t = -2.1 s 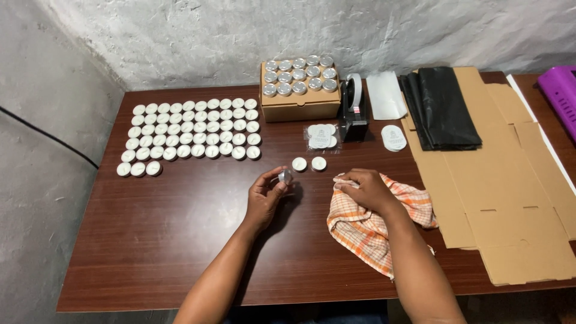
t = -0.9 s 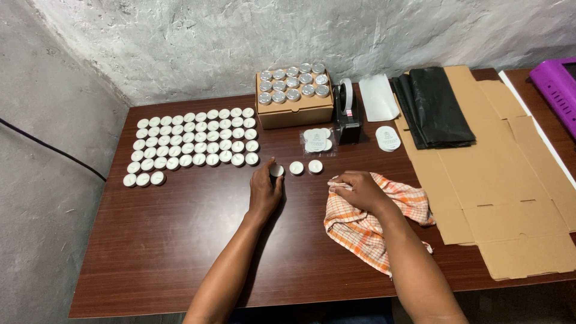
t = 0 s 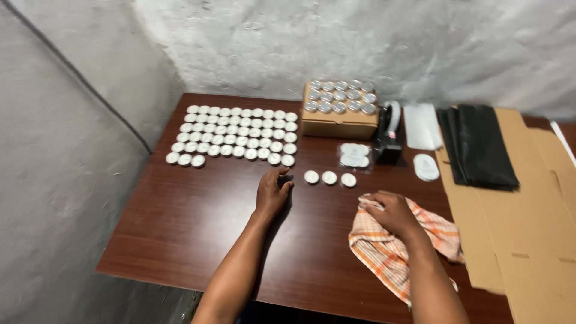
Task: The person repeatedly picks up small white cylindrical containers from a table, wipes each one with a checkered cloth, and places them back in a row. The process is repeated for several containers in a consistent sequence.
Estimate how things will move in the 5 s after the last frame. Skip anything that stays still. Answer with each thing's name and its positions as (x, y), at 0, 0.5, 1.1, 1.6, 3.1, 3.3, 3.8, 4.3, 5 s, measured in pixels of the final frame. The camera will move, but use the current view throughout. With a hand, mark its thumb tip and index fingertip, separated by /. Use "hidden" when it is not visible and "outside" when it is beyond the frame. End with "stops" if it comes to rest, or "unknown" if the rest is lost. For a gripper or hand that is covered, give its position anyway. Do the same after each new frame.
white tealight candle: (198, 161) (198, 161) (198, 161) (201, 162) (313, 194) (316, 197) (325, 203) (330, 208) (333, 208)
left hand: (291, 184)/(287, 170) (219, 166)/(211, 160) (211, 164)/(193, 155) (210, 165)/(198, 159) (316, 203)/(312, 187) (316, 206)/(313, 189) (324, 215)/(322, 197) (332, 220)/(332, 202) (332, 217)/(333, 194)
right hand: (364, 209)/(362, 200) (362, 208)/(362, 202) (364, 207)/(362, 201) (362, 208)/(361, 201) (361, 208)/(357, 200) (361, 209)/(356, 200) (349, 211)/(340, 204) (332, 217)/(329, 207) (341, 209)/(336, 200)

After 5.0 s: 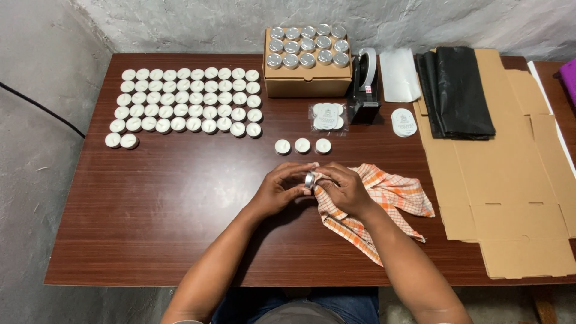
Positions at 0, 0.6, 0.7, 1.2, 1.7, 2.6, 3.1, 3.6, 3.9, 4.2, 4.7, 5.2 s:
left hand: (309, 190)/(309, 164) (308, 179)/(305, 157) (309, 179)/(304, 157) (314, 179)/(306, 163) (314, 184)/(311, 169) (304, 192)/(306, 164) (306, 178)/(309, 161) (307, 175)/(304, 162) (309, 177)/(302, 167) (312, 178)/(305, 167) (316, 185)/(313, 168) (315, 185)/(314, 169)

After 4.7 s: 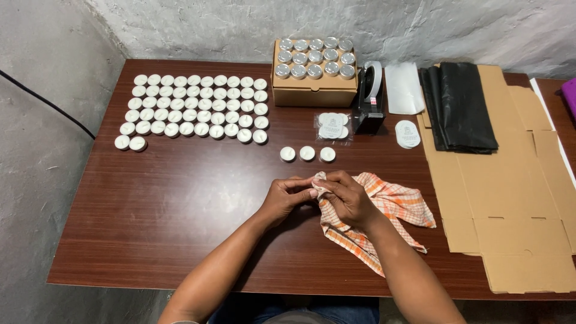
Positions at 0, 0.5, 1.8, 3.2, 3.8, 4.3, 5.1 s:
left hand: (319, 193)/(316, 176) (318, 194)/(318, 178) (312, 183)/(310, 169) (317, 195)/(316, 174) (313, 186)/(316, 174) (307, 179)/(311, 172) (312, 185)/(305, 178)

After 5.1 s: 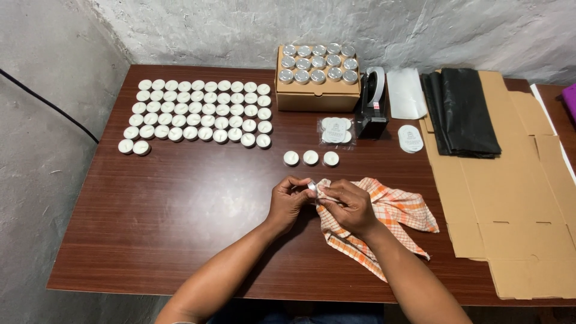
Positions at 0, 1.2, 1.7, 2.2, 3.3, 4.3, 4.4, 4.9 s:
white tealight candle: (312, 187) (318, 192) (316, 188) (314, 186) (316, 188) (265, 157) stops
orange checkered cloth: (378, 218) (380, 216) (380, 217) (379, 216) (379, 217) (381, 225) (380, 223) (405, 213)
left hand: (314, 190)/(308, 183) (318, 193)/(317, 176) (315, 191)/(318, 176) (311, 184)/(311, 175) (319, 192)/(314, 180) (271, 162)/(263, 143) stops
right hand: (318, 197)/(318, 190) (323, 195)/(321, 185) (323, 193)/(324, 180) (321, 194)/(323, 182) (318, 198)/(317, 188) (357, 183)/(356, 176) (356, 186)/(356, 175) (397, 177)/(388, 167)

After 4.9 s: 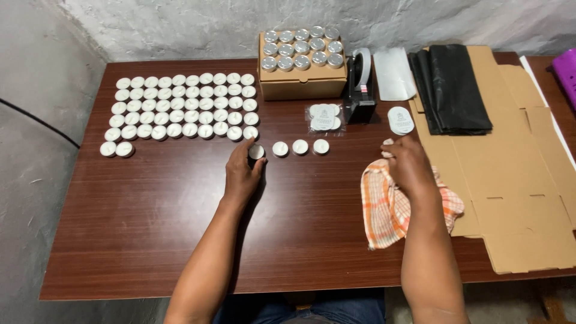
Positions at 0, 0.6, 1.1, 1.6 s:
orange checkered cloth: (400, 198) (413, 188) (404, 187) (404, 187)
left hand: (265, 159)/(253, 138) (258, 153)/(248, 142) (254, 152)/(247, 144) (253, 152)/(247, 144)
right hand: (390, 162)/(381, 153) (422, 134)/(416, 137) (401, 99)/(414, 91) (402, 92)/(415, 83)

